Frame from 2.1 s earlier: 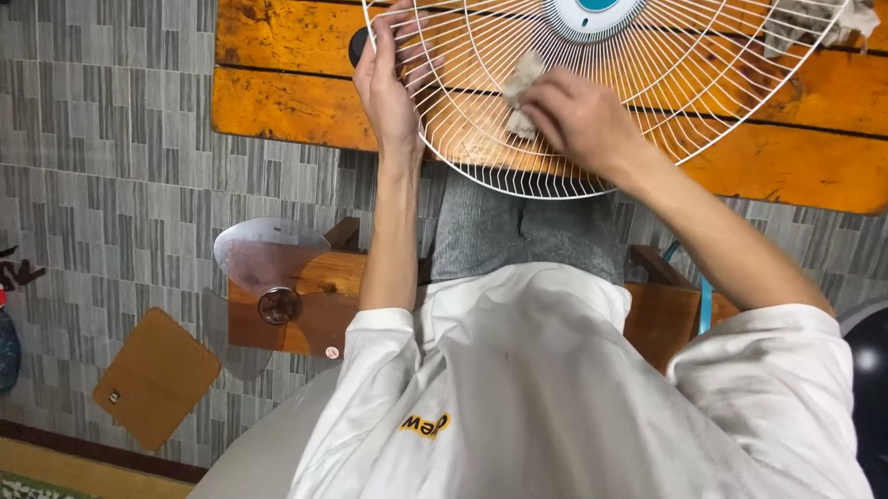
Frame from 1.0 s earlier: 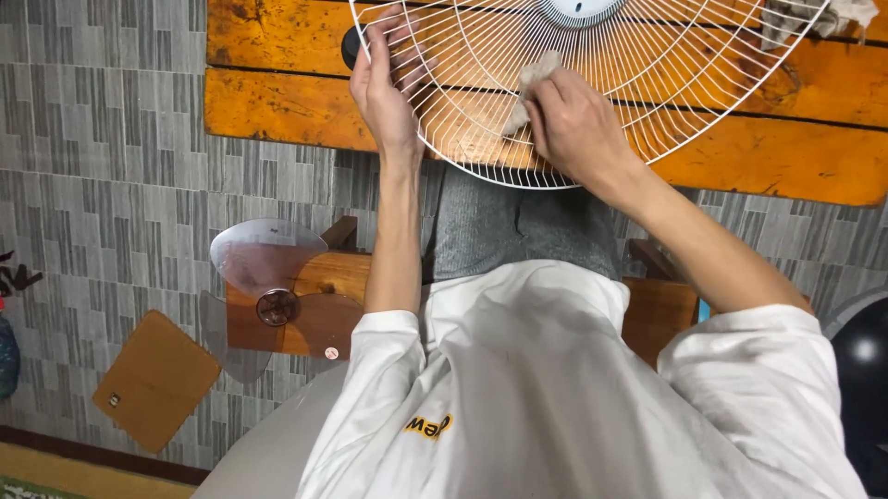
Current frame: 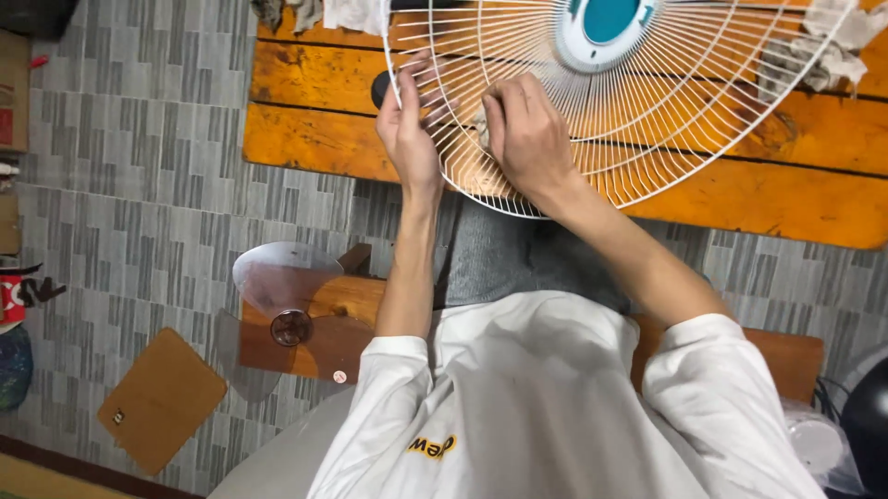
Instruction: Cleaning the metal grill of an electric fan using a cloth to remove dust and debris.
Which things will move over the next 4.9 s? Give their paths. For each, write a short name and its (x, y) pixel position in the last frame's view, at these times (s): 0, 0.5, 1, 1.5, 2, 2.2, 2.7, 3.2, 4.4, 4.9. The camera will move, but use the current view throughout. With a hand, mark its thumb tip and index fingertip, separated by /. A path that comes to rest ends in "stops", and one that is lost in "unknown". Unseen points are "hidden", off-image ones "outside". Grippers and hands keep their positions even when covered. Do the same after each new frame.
white wire fan grill with teal hub: (606, 22) (598, 22) (600, 30) (602, 35) (604, 29) (611, 24) (604, 27) (616, 26) (653, 10) (641, 14)
small crumpled grey wiping cloth: (484, 125) (572, 110) (524, 137) (516, 134) (498, 125) (482, 90) (478, 78) (485, 54) hidden (502, 4)
left hand: (406, 80)/(427, 59) (397, 82)/(416, 61) (399, 78)/(419, 56) (402, 81)/(420, 60) (402, 80)/(423, 59) (408, 82)/(425, 59) (413, 86)/(432, 65) (414, 90)/(431, 67) (424, 107)/(438, 79) (419, 92)/(432, 69)
right hand: (488, 97)/(493, 97) (584, 108)/(583, 89) (535, 133)/(541, 124) (520, 148)/(531, 140) (508, 125)/(516, 124) (487, 83)/(496, 88) (482, 72)/(490, 76) (487, 55)/(494, 55) outside (499, 11)/(496, 24)

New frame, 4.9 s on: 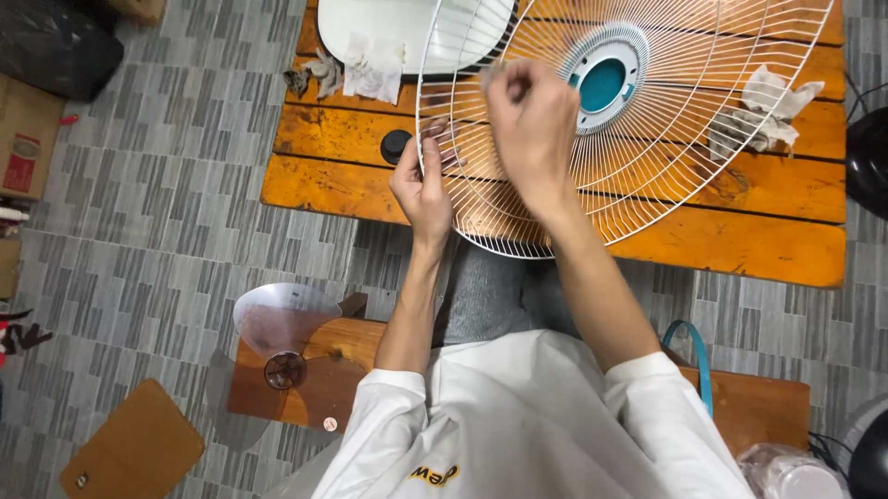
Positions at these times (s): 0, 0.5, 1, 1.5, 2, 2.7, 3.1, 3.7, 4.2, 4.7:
white wire fan grill with teal hub: (602, 83) (594, 75) (581, 80) (586, 74) (598, 80) (609, 74) (605, 88) (606, 92) (614, 95) (619, 86)
small crumpled grey wiping cloth: (494, 73) (547, 19) (531, 170) (602, 147) (577, 168) outside outside outside outside outside
left hand: (426, 139)/(437, 121) (429, 145)/(442, 133) (405, 129)/(426, 121) (400, 106)/(421, 98) (402, 102)/(420, 87) (405, 83)/(424, 99) (405, 90)/(415, 74) (403, 90)/(423, 84) (412, 91)/(429, 91) (410, 87)/(427, 74)
right hand: (492, 78)/(490, 88) outside (520, 192)/(524, 187) (618, 162)/(603, 160) (600, 179)/(591, 168) outside outside outside outside outside

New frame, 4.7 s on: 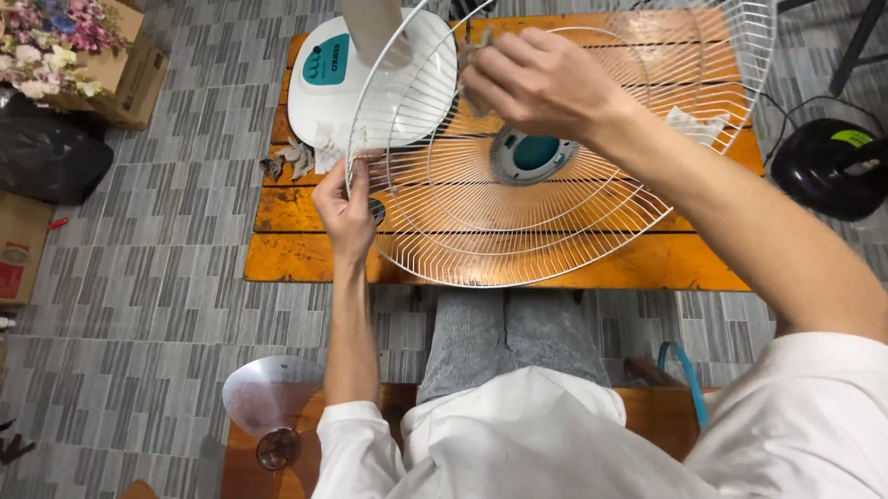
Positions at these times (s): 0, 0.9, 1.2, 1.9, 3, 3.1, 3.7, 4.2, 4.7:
white wire fan grill with teal hub: (537, 141) (529, 137) (522, 141) (515, 140) (510, 129) (506, 129) (512, 135) stops
small crumpled grey wiping cloth: (477, 69) (543, 32) (594, 51) (620, 69) (573, 70) (586, 109) (590, 143) (578, 155) (563, 166)
left hand: (361, 161)/(377, 149) (355, 169)/(369, 156) (348, 171)/(360, 159) (344, 180)/(356, 187) (341, 180)/(352, 166) (339, 178)/(350, 163) (336, 183)/(350, 173) (339, 184)/(349, 173) (338, 193)/(354, 181)
right hand: (472, 82)/(474, 70) (554, 14)/(562, 21) (604, 36)/(612, 43) (612, 86)/(616, 90) (596, 54)/(596, 64) (591, 103)/(583, 106) (594, 146)/(589, 148) (571, 161)/(568, 163) (577, 157)/(573, 157)

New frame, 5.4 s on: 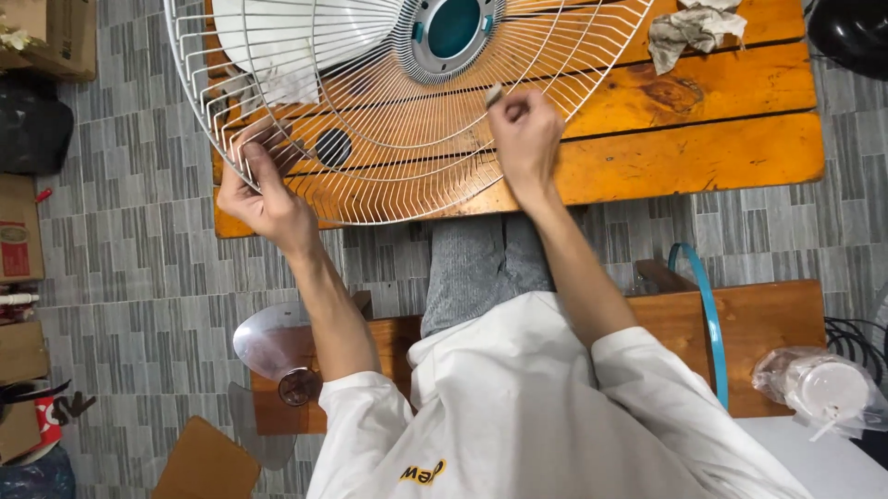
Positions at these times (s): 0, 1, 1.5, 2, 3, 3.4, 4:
white wire fan grill with teal hub: (448, 28) (434, 47) (443, 78) (448, 74) (472, 58) (493, 46) (520, 20)
small crumpled grey wiping cloth: (495, 97) (505, 87) (459, 148) (511, 128) (447, 151) (408, 159) (458, 71)
left hand: (253, 142)/(258, 119) (262, 159)/(272, 136) (282, 179)/(306, 187) (281, 171)/(295, 147) (316, 174)/(327, 153) (323, 174)/(330, 151) (329, 182)/(342, 166)
right hand: (494, 108)/(494, 110) (504, 81)/(502, 102) (462, 140)/(471, 140) (518, 126)/(522, 118) (443, 149)/(442, 147) (410, 140)/(404, 148) (476, 35)/(459, 39)

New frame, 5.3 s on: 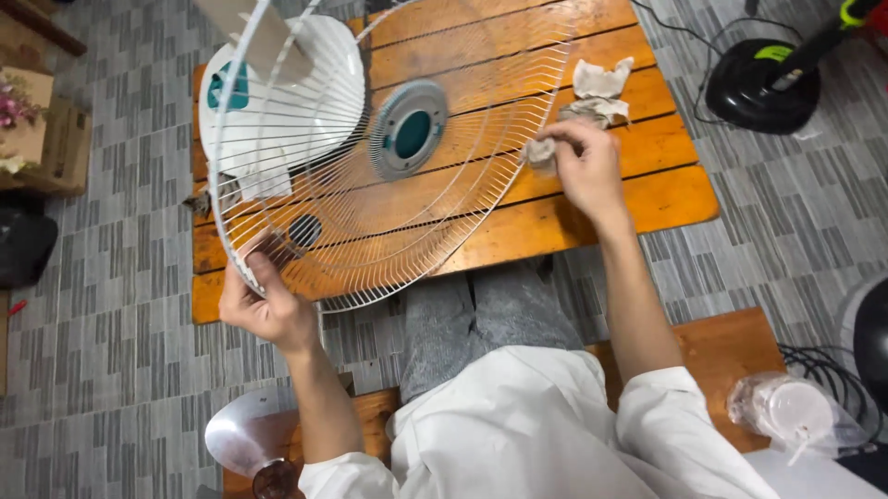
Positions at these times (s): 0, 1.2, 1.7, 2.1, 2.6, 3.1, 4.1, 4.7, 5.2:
white wire fan grill with teal hub: (407, 132) (421, 135) (396, 143) (393, 136) (388, 138) (398, 130) (410, 128) (395, 130) (380, 146)
small crumpled grey wiping cloth: (541, 152) (486, 3) (373, 54) (336, 183) (383, 222) outside (487, 17) (493, 109) (454, 180)
left hand: (253, 254)/(265, 238) (283, 258)/(291, 237) (283, 248)/(289, 229) (277, 234)/(286, 215) (250, 216)/(267, 197) (247, 216)/(265, 197) (258, 226)/(278, 216) (255, 234)/(266, 214) (255, 231)/(270, 218)
right hand: (561, 145)/(537, 137) (469, 9)/(476, 9) (357, 85)/(364, 75) (337, 204)/(341, 210) (385, 240)/(386, 232) outside (494, 13)/(490, 9) (488, 133)/(479, 129) (447, 201)/(441, 198)

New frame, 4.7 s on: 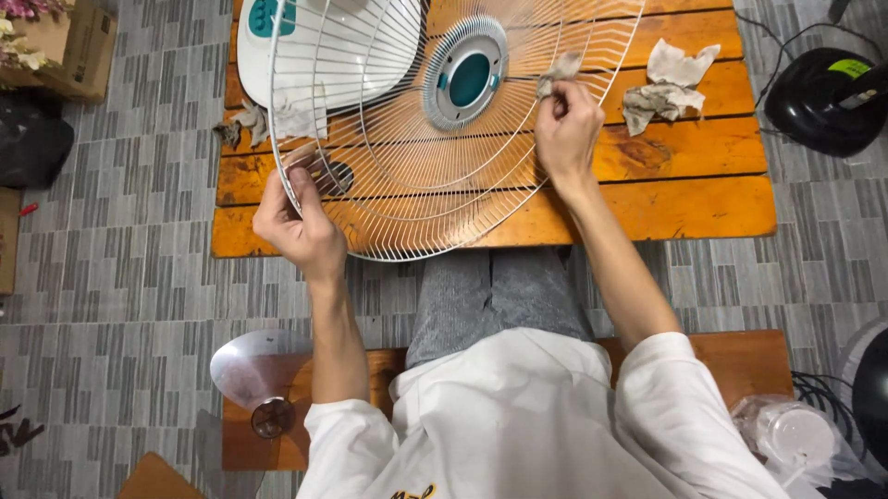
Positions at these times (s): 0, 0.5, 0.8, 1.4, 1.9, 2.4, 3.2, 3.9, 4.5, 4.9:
white wire fan grill with teal hub: (465, 76) (449, 92) (439, 107) (449, 109) (453, 122) (456, 113) (448, 111) (457, 112) (444, 115) (440, 125)
small crumpled grey wiping cloth: (561, 72) (503, 145) (478, 172) (413, 184) (420, 180) (422, 194) (424, 178) (413, 198) (415, 183) (400, 183)
left hand: (298, 170)/(310, 150) (299, 166)/(316, 154) (300, 177)/(309, 158) (308, 187)/(315, 166) (311, 177)/(321, 158) (312, 179)/(324, 165) (312, 172)/(324, 165) (314, 171)/(327, 162) (310, 172)/(322, 160) (309, 166)/(322, 153)
right hand: (550, 98)/(541, 93) (491, 167)/(486, 162) (462, 185)/(456, 178) (401, 205)/(401, 196) (422, 199)/(420, 191) (433, 202)/(423, 193) (425, 201)/(422, 193) (412, 202)/(414, 202) (413, 182)/(416, 187) (404, 191)/(404, 190)

